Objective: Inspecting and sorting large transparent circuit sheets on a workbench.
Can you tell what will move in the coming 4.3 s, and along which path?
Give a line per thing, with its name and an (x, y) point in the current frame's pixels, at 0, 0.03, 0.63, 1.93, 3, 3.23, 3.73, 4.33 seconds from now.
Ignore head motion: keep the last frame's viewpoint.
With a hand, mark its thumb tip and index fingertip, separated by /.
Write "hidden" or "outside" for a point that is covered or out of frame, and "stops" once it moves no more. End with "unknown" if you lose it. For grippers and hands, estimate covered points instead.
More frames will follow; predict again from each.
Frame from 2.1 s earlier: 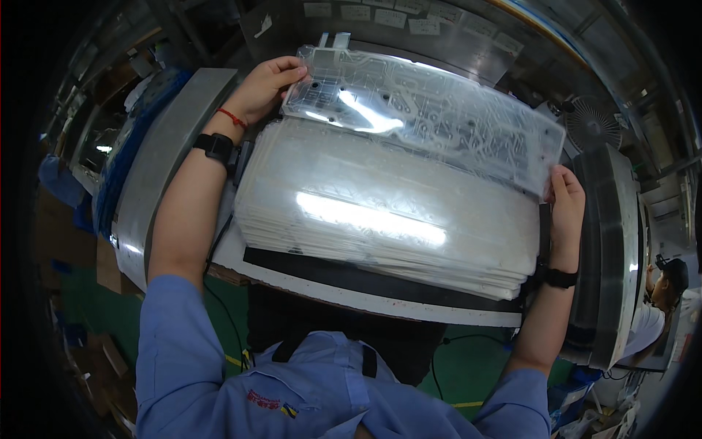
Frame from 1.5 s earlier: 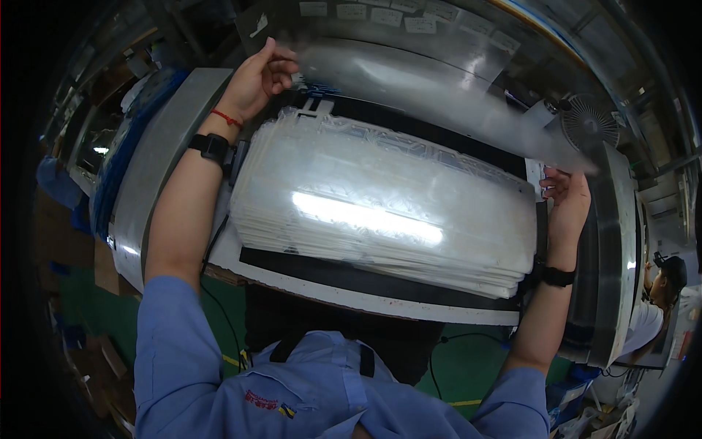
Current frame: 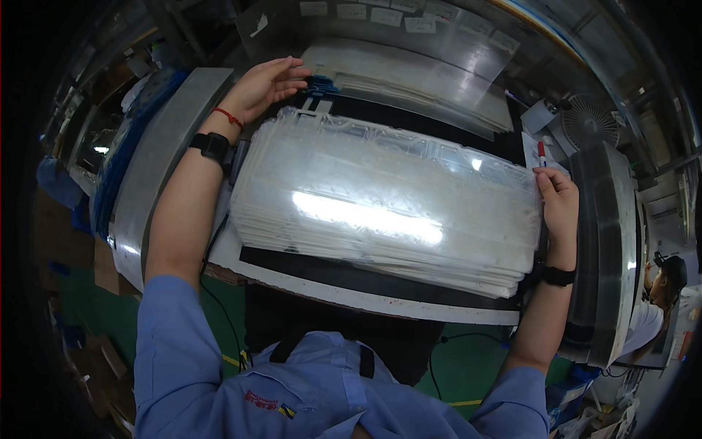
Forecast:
transparent circuit sheet: (399, 176) (399, 174) (416, 148) (428, 114) (407, 78) (407, 78) hidden hidden
transparent circuit sheet: hidden hidden hidden (391, 187) (401, 173) (411, 154) (416, 115) (437, 93)
left hand: (288, 58)/(301, 63) (289, 58)/(302, 63) (306, 79)/(314, 89) (301, 65)/(306, 70) (291, 59)/(306, 66) (298, 61)/(314, 76) (297, 64)/(306, 68) (281, 48)/(296, 54)
right hand: (540, 174)/(533, 172) (541, 174)/(534, 172) (560, 167)/(552, 165) (555, 166)/(559, 151) (540, 171)/(533, 171) (551, 167)/(545, 166) (550, 166)/(541, 165) (566, 163)/(554, 162)

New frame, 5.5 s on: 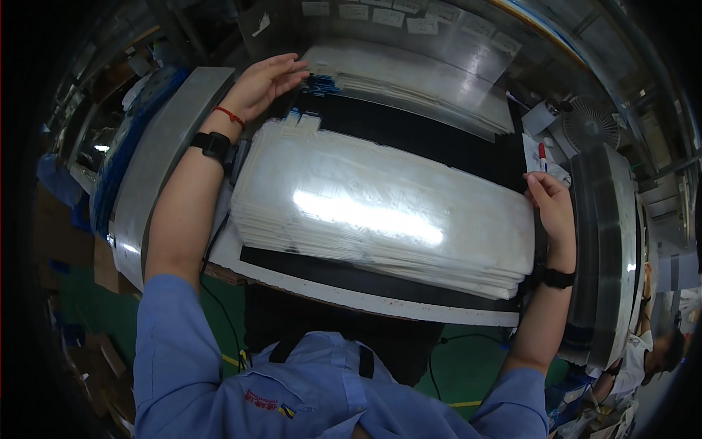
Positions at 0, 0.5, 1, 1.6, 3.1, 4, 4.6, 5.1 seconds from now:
transparent circuit sheet: (389, 192) (392, 192) (401, 166) (401, 160) (437, 89) (420, 96) (417, 74) (417, 74)
transparent circuit sheet: hidden hidden hidden hidden (389, 187) (389, 187) (392, 188) (413, 135)
left hand: (291, 56)/(298, 54) (295, 59)/(305, 60) (300, 61)/(315, 70) (308, 69)/(315, 71) (281, 48)/(293, 55) (292, 60)/(302, 59) (291, 58)/(302, 61) (310, 75)/(317, 84)
right hand: (532, 178)/(526, 176) (527, 190)/(524, 172) (543, 182)/(539, 173) (535, 179)/(529, 174) (565, 168)/(556, 167) (554, 170)/(555, 154) (518, 199)/(519, 184) (534, 180)/(533, 172)

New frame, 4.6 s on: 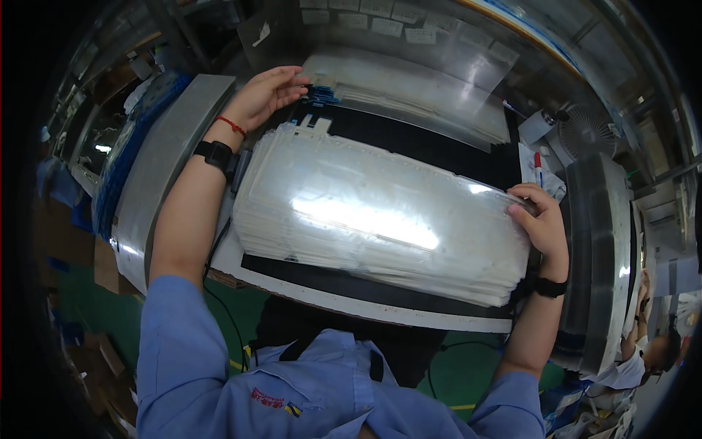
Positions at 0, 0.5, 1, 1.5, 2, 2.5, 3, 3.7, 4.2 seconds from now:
transparent circuit sheet: (388, 198) (410, 146) (416, 121) (423, 117) (423, 131) (423, 121) (411, 87) stops
transparent circuit sheet: hidden hidden (388, 202) (388, 202) (388, 202) (388, 202) (386, 202) (403, 172) (403, 174)
left hand: (290, 68)/(301, 71) (310, 86)/(316, 94) (299, 73)/(308, 77) (294, 72)/(302, 78) (298, 65)/(311, 67) (298, 76)/(307, 77) (288, 67)/(295, 65) (308, 88)/(319, 83) (310, 92)/(308, 100)
right hand: (512, 209)/(513, 194) (528, 190)/(528, 182) (539, 182)/(532, 186) (548, 184)/(540, 185) (554, 180)/(548, 173) (548, 182)/(549, 165) (506, 213)/(503, 201) (522, 194)/(520, 184) (523, 193)/(522, 181)

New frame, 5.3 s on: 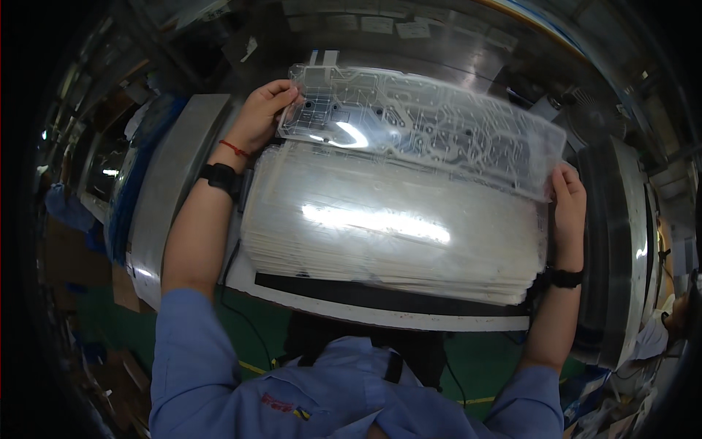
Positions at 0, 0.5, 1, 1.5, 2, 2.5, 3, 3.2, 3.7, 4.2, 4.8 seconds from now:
transparent circuit sheet: (423, 123) (432, 107) (426, 132) (425, 130) (409, 86) (409, 86) hidden hidden hidden hidden hidden
transparent circuit sheet: (395, 206) (395, 206) (395, 206) (395, 206) (399, 195) (421, 147) (428, 131) (425, 122) (432, 101) (419, 137) (420, 131)
left hand: (294, 89)/(302, 90) (277, 80)/(287, 84) (289, 85)/(304, 84) (295, 92)/(304, 93) (283, 82)/(292, 79) (305, 103)/(317, 108) (302, 100)/(307, 101) (297, 93)/(304, 95) (292, 92)/(299, 87) (291, 85)/(305, 80) (291, 88)/(304, 89)
right hand: (554, 171)/(547, 167) (562, 170)/(552, 169) (556, 171)/(558, 155) (562, 171)/(560, 155) (527, 198)/(525, 191) (540, 179)/(539, 172) (562, 169)/(559, 157) (553, 172)/(545, 170) (567, 170)/(557, 169) (550, 178)/(556, 155) (555, 172)/(558, 153)

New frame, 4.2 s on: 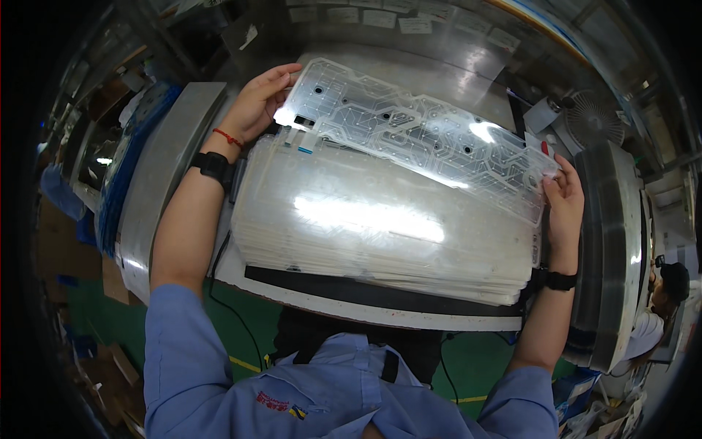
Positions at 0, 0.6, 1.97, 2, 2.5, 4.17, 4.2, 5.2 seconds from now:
transparent circuit sheet: (417, 132) (418, 126) (410, 80) (410, 80) (410, 80) hidden hidden hidden
transparent circuit sheet: (391, 195) (391, 195) (394, 191) (396, 189) (418, 145) (404, 86) (404, 84) (411, 82)
left hand: (288, 75)/(303, 71) (288, 78)/(301, 79) (274, 67)/(283, 63) (273, 67)/(284, 63) (308, 97)/(319, 92) (280, 71)/(295, 70) (279, 69)/(294, 68) unknown
right hand: (547, 180)/(553, 157) (552, 173)/(555, 155) (528, 186)/(526, 187) (529, 186)/(527, 186) (546, 177)/(544, 173) (556, 172)/(555, 155) (556, 172)/(555, 156) (511, 208)/(511, 195)

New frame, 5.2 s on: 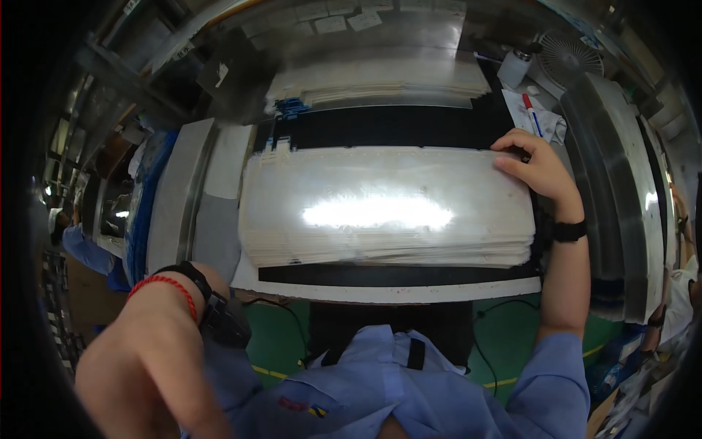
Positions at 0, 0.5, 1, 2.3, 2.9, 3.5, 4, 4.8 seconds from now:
transparent circuit sheet: (386, 192) (386, 192) (386, 187) (399, 132) (395, 100) (397, 106) (398, 106) (370, 71)
right hand: (499, 164)/(498, 152) (500, 165)/(496, 154) (504, 156)/(501, 146) (538, 118)/(531, 115) (540, 118)/(531, 119) (532, 124)/(537, 99) (535, 123)/(538, 99) (518, 133)/(517, 131)

